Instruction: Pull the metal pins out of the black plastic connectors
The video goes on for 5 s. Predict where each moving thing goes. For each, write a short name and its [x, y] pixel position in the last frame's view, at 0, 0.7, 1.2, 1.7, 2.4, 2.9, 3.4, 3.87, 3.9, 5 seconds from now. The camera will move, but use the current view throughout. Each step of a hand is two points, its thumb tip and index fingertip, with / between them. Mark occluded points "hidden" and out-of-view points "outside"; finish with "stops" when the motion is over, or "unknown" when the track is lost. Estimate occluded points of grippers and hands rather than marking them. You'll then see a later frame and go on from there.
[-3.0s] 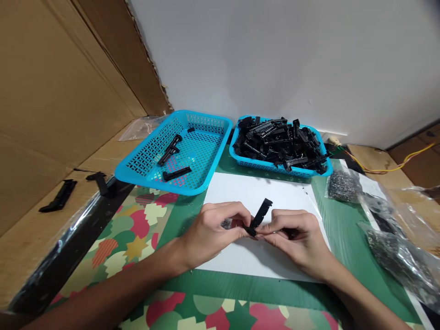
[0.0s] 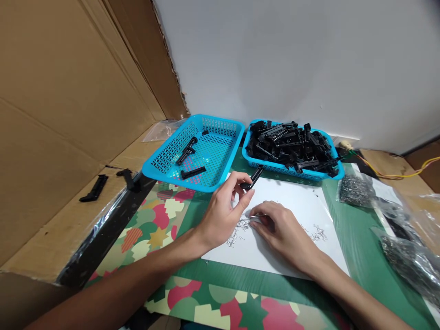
black plastic connector: [252, 180] [256, 182] [257, 185] [256, 193] [262, 203] [267, 201] [266, 210] [259, 201] [260, 198] [264, 187]
thin metal rod tool: [253, 216] [256, 214] [264, 207] [263, 214] [274, 207] [291, 212] [287, 210] [285, 212] [282, 214] [321, 217]
left hand: [253, 191]/[253, 185] [254, 196]/[258, 193] [256, 197]/[260, 198] [256, 203]/[262, 204] [266, 209]/[266, 217] [268, 211]/[273, 208] [268, 218]/[272, 213] [264, 204]/[267, 202] [263, 202]/[266, 200] [261, 200]/[268, 197]
right hand: [254, 221]/[250, 221] [258, 220]/[253, 219] [262, 213]/[262, 219] [269, 216]/[267, 222] [273, 209]/[268, 208] [285, 208]/[281, 213] [282, 210]/[280, 215] [281, 213]/[277, 217] [279, 215]/[274, 219] [317, 217]/[315, 219]

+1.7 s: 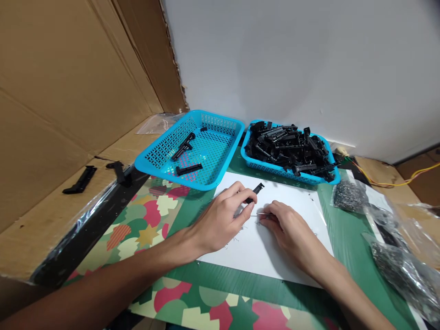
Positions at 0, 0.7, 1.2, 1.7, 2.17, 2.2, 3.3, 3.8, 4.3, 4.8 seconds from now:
black plastic connector: [253, 194] [259, 205] [264, 203] [262, 212] [256, 203] [256, 199] [261, 188] [265, 191] [265, 191] [270, 195]
thin metal rod tool: [258, 215] [271, 209] [287, 215] [283, 212] [281, 215] [278, 216] [316, 221] [286, 219] [298, 218] [319, 223]
left hand: [252, 204]/[258, 206] [262, 211]/[262, 219] [264, 213]/[269, 211] [263, 220]/[268, 216] [260, 206]/[263, 204] [259, 204]/[262, 202] [257, 201]/[265, 199] [259, 205]/[266, 203] [258, 206]/[266, 204] [263, 212]/[272, 213]
right hand: [264, 218]/[262, 224] [270, 212]/[265, 210] [281, 211]/[277, 216] [278, 213]/[275, 218] [276, 216]/[272, 219] [274, 218]/[269, 222] [312, 221]/[310, 223] [289, 219]/[278, 222] [298, 223]/[296, 224] [295, 224]/[294, 232]

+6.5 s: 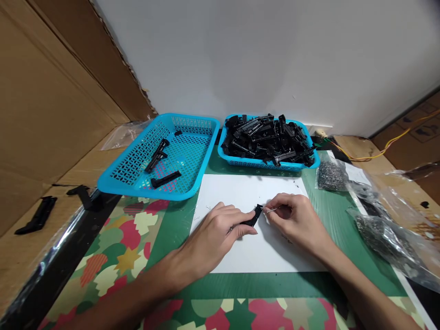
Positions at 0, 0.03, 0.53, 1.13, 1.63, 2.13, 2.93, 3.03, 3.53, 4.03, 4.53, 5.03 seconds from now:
black plastic connector: [253, 218] [253, 218] [252, 219] [253, 218] [252, 217] [253, 217] [249, 217] [246, 213] hidden hidden hidden hidden
black plastic connector: [166, 179] [166, 179] [166, 179] [166, 179] [166, 179] [166, 179] [166, 179] [166, 179] [166, 179] [166, 179] [169, 168] [247, 215]
thin metal rod tool: [269, 210] [269, 210] [267, 212] [267, 217] [268, 204] [263, 205] hidden hidden hidden [295, 183] [255, 216] [261, 215]
left hand: [252, 227]/[259, 224] [252, 227]/[259, 224] [252, 225]/[259, 226] [248, 223]/[255, 230] [248, 222]/[255, 229] [245, 223]/[256, 232] [241, 221]/[251, 225] [239, 217]/[250, 217] [257, 121]/[256, 117] [193, 142]/[194, 147] [176, 165]/[173, 167] [256, 212]/[262, 198]
right hand: [270, 213]/[264, 214] [270, 212]/[264, 214] [268, 209]/[263, 215] [264, 210]/[267, 219] [273, 204]/[260, 205] [261, 199]/[264, 203] [255, 197]/[259, 206] [252, 196]/[257, 204] [280, 185]/[279, 195] [295, 192]/[287, 186] [261, 218]/[256, 219] [256, 220]/[254, 222]

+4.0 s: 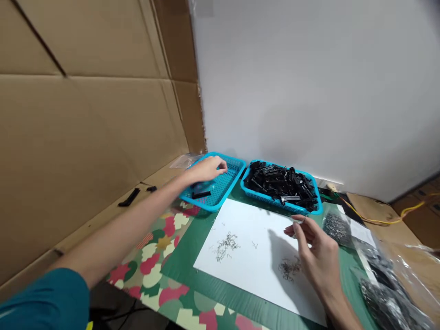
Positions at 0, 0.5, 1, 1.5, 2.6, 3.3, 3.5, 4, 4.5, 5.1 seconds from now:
black plastic connector: [201, 194] [209, 187] [248, 225] [248, 222] [249, 224] [249, 215] [251, 218] [258, 223] [258, 226] [261, 229]
thin metal rod tool: [297, 219] [262, 241] [266, 241] [271, 241] hidden [276, 260] [277, 265] [276, 271] [270, 275] [278, 266]
left hand: [230, 173]/[229, 177] [215, 186]/[213, 187] [260, 226]/[266, 220] [253, 234]/[258, 241] [255, 237]/[257, 248] [251, 229]/[258, 236] [254, 237]/[251, 223] [257, 249]/[259, 221] [259, 247]/[264, 228] [254, 232]/[268, 243]
right hand: [295, 225]/[291, 221] [266, 243]/[262, 244] [262, 245]/[260, 247] [268, 240]/[267, 246] [261, 239]/[257, 241] [269, 245]/[261, 238] [266, 245]/[259, 240] [262, 246]/[256, 246] [261, 250]/[256, 247] [269, 247]/[259, 236]

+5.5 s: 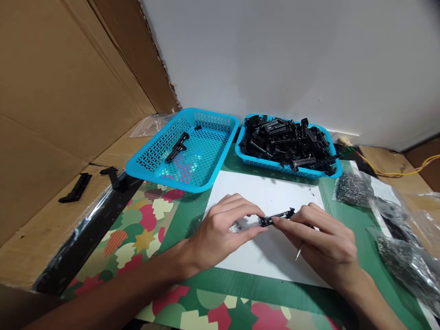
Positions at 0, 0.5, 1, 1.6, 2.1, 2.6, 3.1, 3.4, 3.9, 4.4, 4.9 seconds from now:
black plastic connector: [276, 218] [269, 222] [266, 224] [270, 216] [271, 217] [269, 214] [272, 225] [269, 228] [266, 229] [271, 213] [259, 199]
thin metal rod tool: [298, 254] hidden hidden [281, 259] [281, 264] [276, 246] [283, 222] [287, 208] [282, 214] [327, 189] [298, 219]
left hand: [267, 230]/[266, 216] [262, 229]/[262, 227] [263, 230]/[261, 231] [257, 229]/[264, 235] [256, 231]/[261, 236] [257, 228]/[261, 233] [264, 231]/[266, 228] [265, 232]/[266, 230] [265, 232]/[264, 233] [261, 220]/[261, 214] [252, 206]/[252, 199]
right hand: [287, 223]/[274, 221] [286, 214]/[269, 208] [272, 225]/[266, 226] [273, 239]/[269, 242] [273, 241]/[268, 247] [276, 235]/[264, 233] [292, 214]/[280, 212] [273, 216]/[276, 221] [271, 219]/[271, 228] [308, 196]/[302, 196] [304, 220]/[301, 222]

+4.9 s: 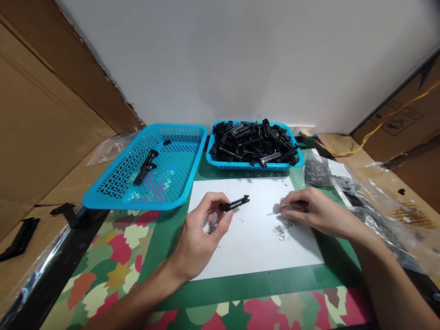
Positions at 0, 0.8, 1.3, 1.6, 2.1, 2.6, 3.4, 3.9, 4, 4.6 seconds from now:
black plastic connector: [235, 204] [238, 201] [242, 203] [241, 203] [241, 210] [241, 211] [247, 224] stops
thin metal rod tool: [276, 214] [275, 210] [264, 221] [264, 225] [261, 243] [256, 243] [264, 211] [264, 227] [265, 228] [262, 221]
left hand: [229, 212]/[229, 206] [240, 221]/[245, 220] [243, 222]/[244, 225] [243, 221]/[242, 225] [238, 223]/[242, 227] [234, 224]/[242, 225] [244, 233]/[251, 230] stops
right hand: [281, 213]/[280, 215] [264, 209]/[265, 216] [242, 219]/[244, 224] [242, 220]/[242, 224] [253, 224]/[242, 227] [253, 223]/[244, 226] [262, 211]/[266, 219] [259, 215]/[261, 219] [259, 215]/[261, 220] [262, 219]/[261, 222]

